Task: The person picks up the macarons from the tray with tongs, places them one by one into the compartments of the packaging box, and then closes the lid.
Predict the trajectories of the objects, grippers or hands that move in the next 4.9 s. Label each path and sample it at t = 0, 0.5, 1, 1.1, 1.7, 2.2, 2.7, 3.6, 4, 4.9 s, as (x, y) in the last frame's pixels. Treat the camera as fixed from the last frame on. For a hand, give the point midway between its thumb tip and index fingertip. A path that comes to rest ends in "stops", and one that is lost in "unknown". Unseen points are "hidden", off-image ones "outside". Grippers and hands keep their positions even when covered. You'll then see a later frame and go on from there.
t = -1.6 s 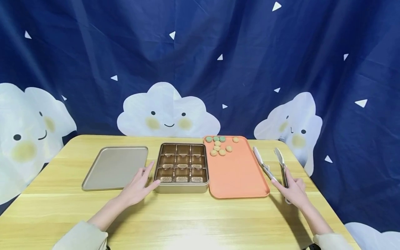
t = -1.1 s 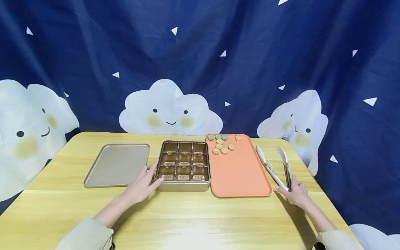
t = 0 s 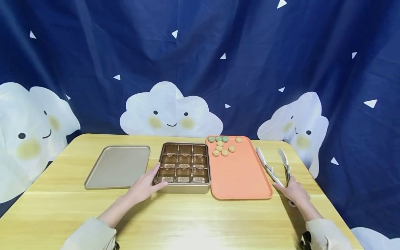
metal tongs with white tips: (278, 171) (278, 170) (280, 167) (281, 165) (261, 163) (247, 167) (244, 165) (244, 167) (247, 168) (247, 173)
right hand: (282, 184) (285, 179) (285, 176) (288, 175) (269, 172) (255, 175) (251, 174) (252, 175) (254, 176) (257, 181)

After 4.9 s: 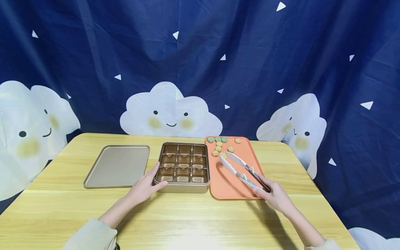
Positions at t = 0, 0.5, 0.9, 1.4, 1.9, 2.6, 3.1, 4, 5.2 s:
metal tongs with white tips: (246, 173) (232, 177) (210, 181) (197, 181) (211, 176) (235, 165) (235, 167) (234, 168) (235, 176)
yellow macaron: (223, 156) (204, 159) (181, 166) (168, 178) stops
yellow macaron: (215, 153) (215, 153) (215, 153) (215, 153) (215, 153) (215, 153) (215, 153) (215, 154) (206, 156)
right hand: (256, 181) (242, 185) (221, 188) (207, 188) (220, 183) (242, 172) (242, 174) (242, 175) (243, 184)

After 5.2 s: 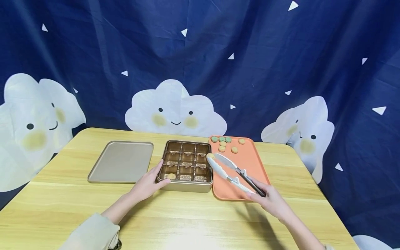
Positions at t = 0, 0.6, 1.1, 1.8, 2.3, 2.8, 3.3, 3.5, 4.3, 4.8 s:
metal tongs with white tips: (239, 177) (223, 185) (227, 181) (255, 167) (255, 167) (252, 163) (252, 163) (253, 164) (253, 173) (238, 187)
yellow macaron: (210, 156) (192, 168) (187, 177) stops
yellow macaron: (234, 150) (234, 150) (234, 150) (234, 150) (234, 150) (234, 150) (235, 149) (236, 150) (226, 152) (208, 168)
right hand: (247, 186) (232, 193) (236, 189) (262, 176) (262, 174) (259, 171) (259, 170) (259, 172) (261, 183) (249, 195)

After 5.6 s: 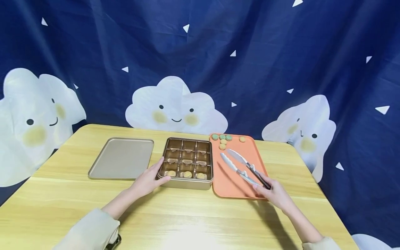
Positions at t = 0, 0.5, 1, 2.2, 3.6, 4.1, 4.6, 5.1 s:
metal tongs with white tips: (248, 170) (244, 164) (241, 160) (246, 168) (238, 166) (243, 158) (240, 154) (239, 153)
yellow macaron: (223, 147) (223, 147) (223, 147) (224, 152) (202, 163) stops
right hand: (255, 179) (251, 171) (248, 167) (254, 176) (246, 175) (249, 165) (245, 161) (244, 158)

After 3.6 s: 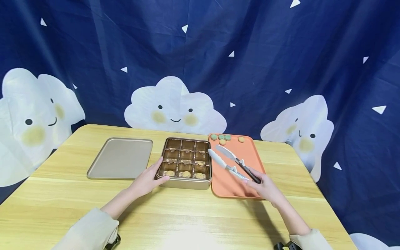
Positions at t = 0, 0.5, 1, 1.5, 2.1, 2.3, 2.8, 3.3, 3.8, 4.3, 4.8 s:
metal tongs with white tips: (237, 165) (241, 158) (239, 154) (237, 153) (238, 155) (239, 159) (242, 163) (228, 165) (215, 166) (228, 154) (236, 150)
yellow macaron: (223, 142) (223, 142) (223, 142) (223, 142) (222, 143) (222, 147) (222, 150) (203, 148) (186, 161) stops
right hand: (245, 175) (247, 164) (244, 160) (242, 158) (244, 162) (246, 166) (249, 171) (237, 174) (223, 173) (236, 162) (242, 156)

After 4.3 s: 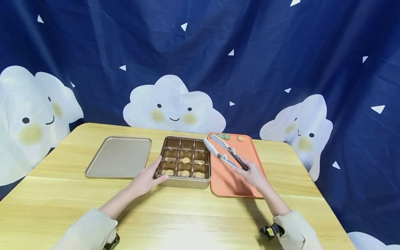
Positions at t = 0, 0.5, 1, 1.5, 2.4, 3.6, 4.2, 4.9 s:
metal tongs with white tips: (227, 153) (236, 149) (241, 150) (242, 149) (244, 156) (239, 161) (207, 162) (214, 154)
green macaron: (227, 137) (227, 137) (227, 137) (227, 137) (229, 142) (215, 141) (180, 146) (169, 160)
right hand: (235, 161) (241, 156) (246, 156) (246, 155) (250, 163) (247, 171) (214, 170) (220, 160)

